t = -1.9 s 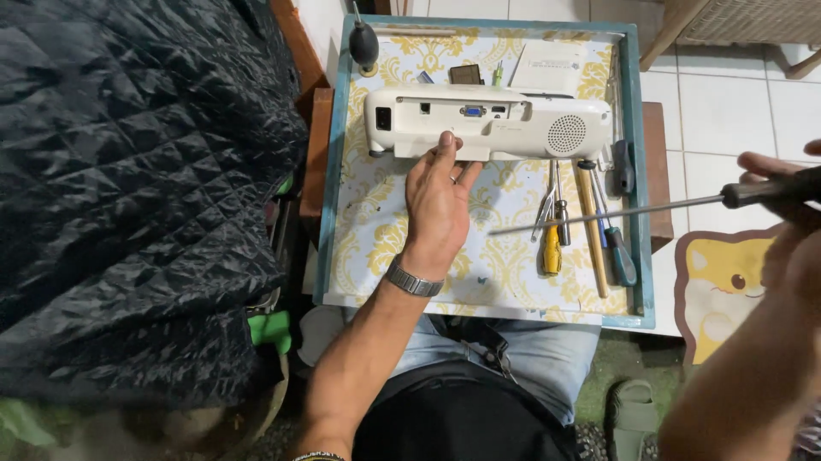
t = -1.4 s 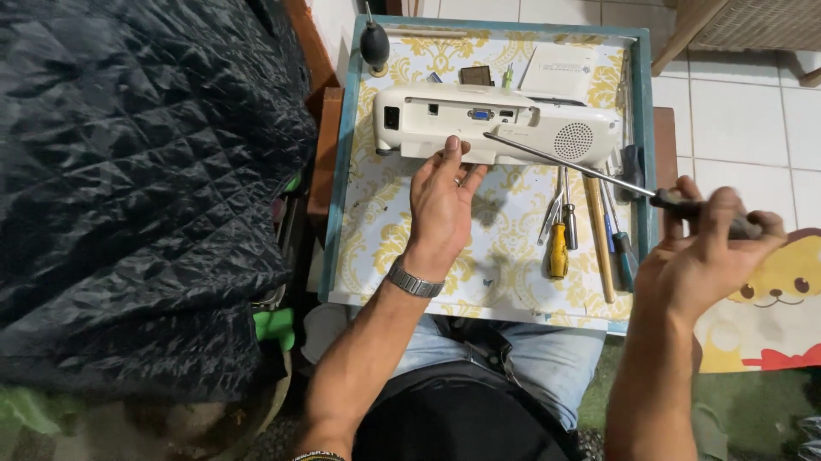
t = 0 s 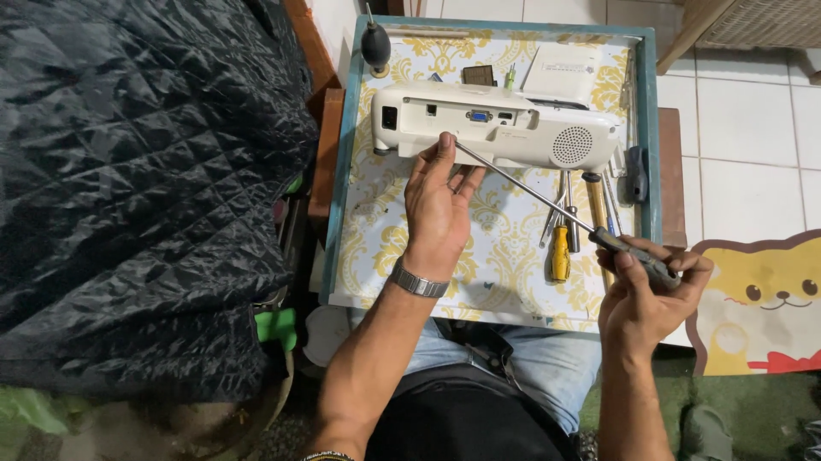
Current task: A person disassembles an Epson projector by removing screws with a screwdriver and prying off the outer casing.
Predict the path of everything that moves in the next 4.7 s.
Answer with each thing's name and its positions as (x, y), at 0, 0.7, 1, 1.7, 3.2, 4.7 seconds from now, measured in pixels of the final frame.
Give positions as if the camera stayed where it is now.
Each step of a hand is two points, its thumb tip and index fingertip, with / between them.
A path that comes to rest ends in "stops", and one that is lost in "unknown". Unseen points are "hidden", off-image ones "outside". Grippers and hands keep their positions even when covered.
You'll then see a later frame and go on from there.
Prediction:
white Epson projector: (494, 127) (493, 129) (493, 127) (492, 129) (504, 118) (509, 115)
long black-handled screwdriver: (573, 219) (547, 224) (557, 229) (564, 230) (713, 193) (625, 122)
left hand: (446, 143)/(447, 141) (441, 144)/(443, 139) (438, 142)/(443, 141) (442, 141)/(447, 136) (477, 150)/(480, 122) (484, 144)/(489, 118)
right hand: (627, 253)/(674, 268) (582, 276)/(634, 289) (593, 280)/(647, 295) (602, 281)/(659, 294) (790, 233)/(807, 215) (674, 144)/(703, 82)

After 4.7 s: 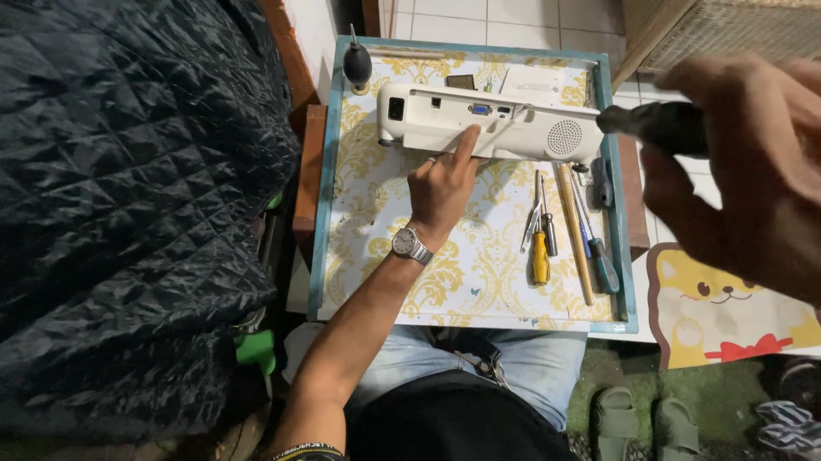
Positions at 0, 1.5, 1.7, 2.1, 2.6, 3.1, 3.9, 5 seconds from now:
white Epson projector: (490, 124) (490, 118) (492, 117) (491, 118) (492, 118) (494, 119) (496, 132) (464, 147)
long black-handled screwdriver: (609, 120) (626, 103) (626, 100) (616, 85) (622, 83) (631, 95) hidden (587, 166)
left hand: (466, 153)/(472, 127) (481, 150)/(476, 120) (480, 150)/(477, 119) (480, 150)/(477, 119) (479, 147)/(478, 117) (483, 150)/(479, 120) (483, 162)/(477, 140) (449, 228)/(439, 212)
right hand: (651, 139)/(674, 84) (614, 141)/(658, 74) (617, 138)/(670, 100) (661, 64)/(678, 62) (649, 70)/(667, 70) (667, 116)/(677, 91) (675, 137)/(682, 122) (561, 234)/(551, 226)

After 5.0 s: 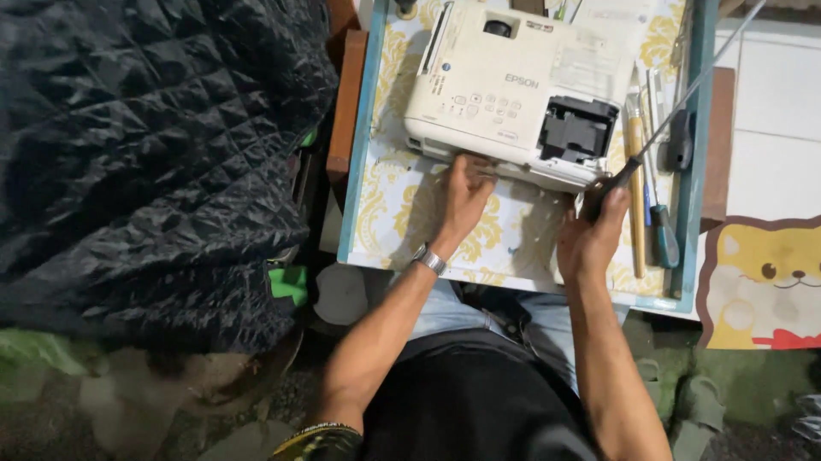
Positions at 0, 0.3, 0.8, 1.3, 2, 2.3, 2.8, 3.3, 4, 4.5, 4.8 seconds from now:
long black-handled screwdriver: (667, 123) (676, 121) (703, 155) (611, 265) (563, 306) (567, 304) (574, 307) (597, 305) (588, 291) (599, 297) (597, 294)
left hand: (491, 185)/(482, 166) (498, 191)/(492, 169) (417, 174)/(416, 165) (411, 172)/(412, 176) (549, 200)/(557, 200) (555, 202)/(562, 205) (564, 206)/(566, 209) (582, 198)/(583, 174) (584, 185)/(594, 165) (584, 187)/(603, 164) (590, 189)/(605, 164)
right hand: (620, 201)/(609, 191) (630, 188)/(619, 172) (646, 219)/(647, 211) (589, 315)/(601, 299) (575, 353)/(570, 347) (577, 351)/(572, 347) (585, 355)/(586, 346) (599, 353)/(595, 346) (593, 341)/(588, 333) (602, 343)/(591, 338) (601, 344)/(594, 334)

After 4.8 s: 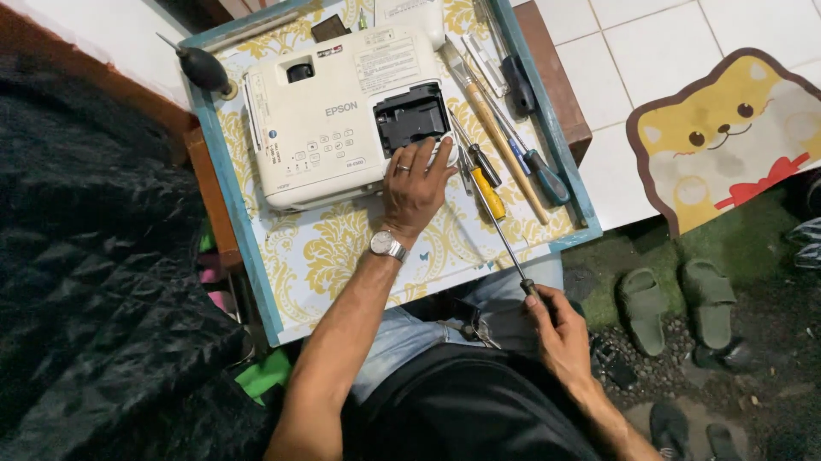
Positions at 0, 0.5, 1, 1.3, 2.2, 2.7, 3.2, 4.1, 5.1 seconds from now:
long black-handled screwdriver: (512, 255) (494, 253) (490, 256) (485, 257) (477, 262) (477, 260) (472, 258) (483, 250) (484, 251)
left hand: (457, 164)/(449, 141) (441, 160)/(449, 140) (440, 161)/(448, 139) (439, 160)/(448, 139) (444, 157)/(449, 138) (441, 157)/(448, 139) stops
right hand: (532, 300)/(528, 291) (515, 299)/(511, 283) (501, 303)/(507, 284) (493, 299)/(495, 296) (484, 287)/(480, 300) (483, 283)/(477, 293) (477, 283)/(468, 297) (484, 278)/(486, 281) (488, 277)/(495, 288)

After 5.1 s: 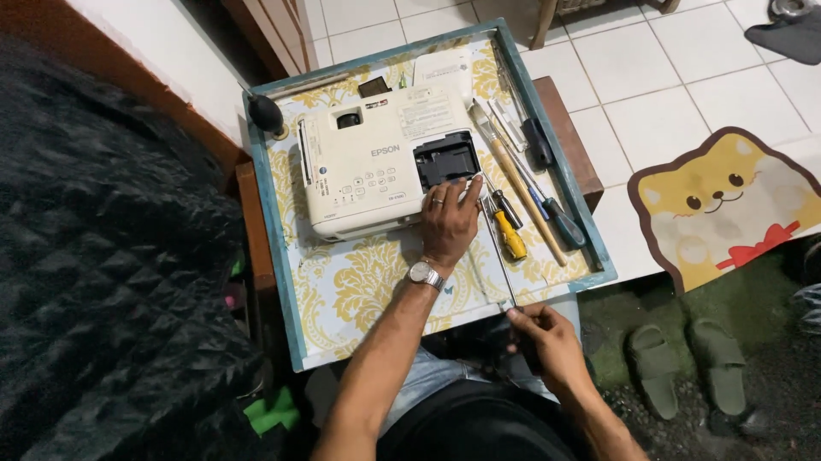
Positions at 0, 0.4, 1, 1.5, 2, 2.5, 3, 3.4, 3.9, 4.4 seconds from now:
left hand: (466, 198)/(479, 177) (471, 200)/(479, 177) (467, 197)/(473, 175) (471, 199)/(475, 187) (477, 201)/(474, 191) (478, 200)/(473, 190) (487, 206)/(483, 191) (498, 212)/(498, 196) (463, 202)/(490, 181) (474, 202)/(465, 186)
right hand: (511, 310)/(517, 320) (512, 309)/(521, 323) (516, 310)/(516, 322) (519, 308)/(514, 319) (511, 309)/(501, 319) (519, 305)/(507, 315) (517, 301)/(506, 301) (512, 342)/(531, 306) (518, 339)/(523, 314) (531, 317)/(530, 312)

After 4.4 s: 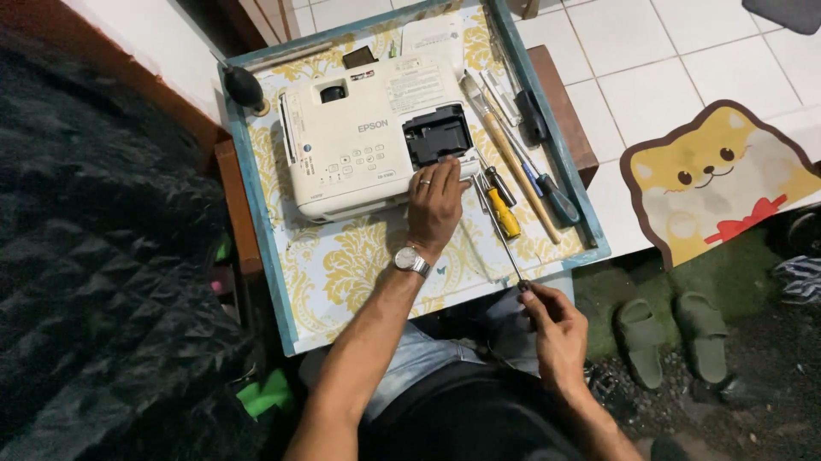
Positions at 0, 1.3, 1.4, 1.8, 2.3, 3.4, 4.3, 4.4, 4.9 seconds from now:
long black-handled screwdriver: (512, 261) (510, 261) (519, 264) (524, 203) (479, 209) stops
yellow-handled screwdriver: (495, 195) (495, 195) (495, 195) (495, 195) (495, 195) (542, 173) (563, 194) (561, 192) (549, 195)
left hand: (466, 178)/(456, 161) (469, 179)/(461, 164) (462, 185)/(459, 167) (275, 243)/(280, 241) (282, 252)/(284, 252) (421, 198)/(422, 192) (449, 214)/(449, 204) (448, 214)/(447, 204) (443, 226)/(443, 219)
right hand: (524, 295)/(524, 289) (528, 285)/(516, 290) (538, 291)/(525, 297) (532, 246)/(535, 231) (479, 245)/(493, 215) (564, 191)/(583, 174) (612, 184)/(634, 167) (611, 181)/(631, 161) (597, 186)/(610, 160)

